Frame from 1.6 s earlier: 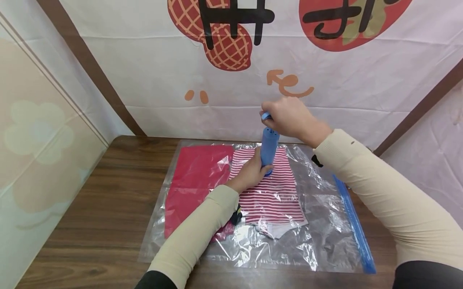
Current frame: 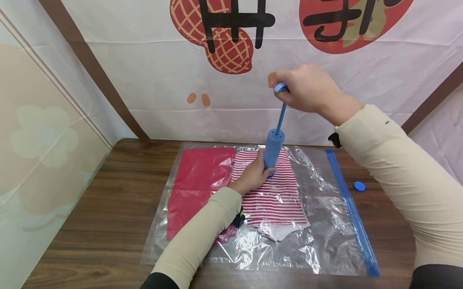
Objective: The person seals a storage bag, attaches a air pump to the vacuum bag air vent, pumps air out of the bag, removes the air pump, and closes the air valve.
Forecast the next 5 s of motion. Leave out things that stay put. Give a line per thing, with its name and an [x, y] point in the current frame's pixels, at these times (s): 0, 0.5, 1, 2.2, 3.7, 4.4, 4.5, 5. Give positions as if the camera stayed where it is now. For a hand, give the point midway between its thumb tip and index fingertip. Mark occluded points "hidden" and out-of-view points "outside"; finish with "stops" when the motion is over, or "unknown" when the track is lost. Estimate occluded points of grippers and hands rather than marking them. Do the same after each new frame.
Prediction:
right hand: [268, 88] [276, 62] [276, 63] [261, 125] [266, 103] [274, 65] [274, 62] [272, 59]

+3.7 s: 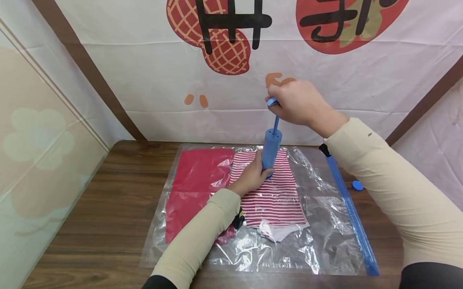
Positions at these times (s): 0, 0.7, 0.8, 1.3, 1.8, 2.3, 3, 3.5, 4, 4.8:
right hand: [264, 103] [271, 66] [271, 63] [269, 60] [264, 85] [260, 125] [260, 128] [264, 106] [274, 68] [269, 69]

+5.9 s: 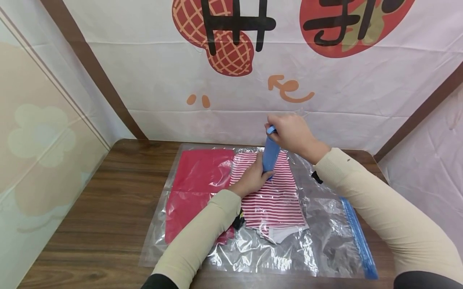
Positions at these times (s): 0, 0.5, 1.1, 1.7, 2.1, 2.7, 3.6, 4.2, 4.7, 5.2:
right hand: [262, 129] [263, 128] [272, 90] [282, 59] [277, 64] [262, 104] [260, 128] [262, 120] [270, 88] [275, 66]

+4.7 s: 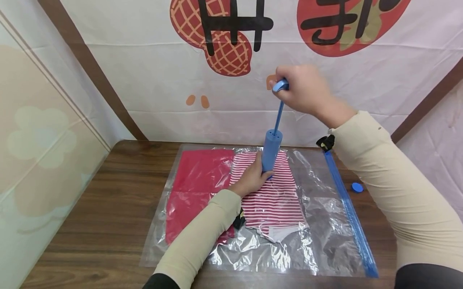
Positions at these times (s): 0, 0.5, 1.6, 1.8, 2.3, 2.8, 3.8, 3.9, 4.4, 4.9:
right hand: [268, 87] [272, 65] [264, 99] [262, 111] [259, 130] [259, 130] [271, 76] [273, 71] [277, 62] [267, 82]

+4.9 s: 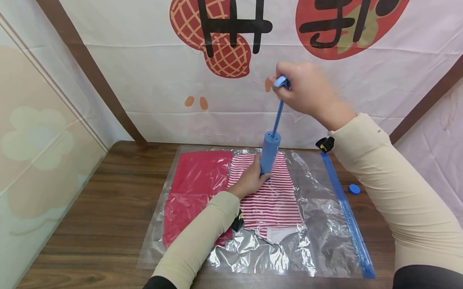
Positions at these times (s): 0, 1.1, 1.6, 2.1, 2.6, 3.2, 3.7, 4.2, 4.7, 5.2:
right hand: [266, 84] [257, 132] [257, 130] [262, 100] [271, 70] [271, 69] [263, 93] [258, 122] [257, 130] [258, 120]

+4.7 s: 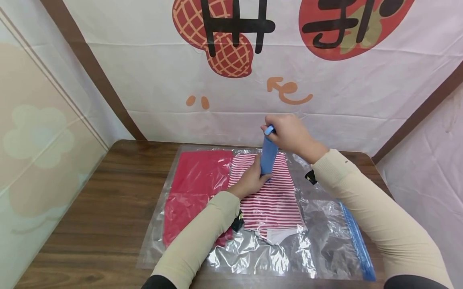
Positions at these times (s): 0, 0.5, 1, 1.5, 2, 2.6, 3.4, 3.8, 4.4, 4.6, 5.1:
right hand: [258, 131] [260, 120] [269, 75] [270, 67] [263, 103] [260, 130] [266, 108] [273, 77] [276, 69] [275, 70] [262, 105]

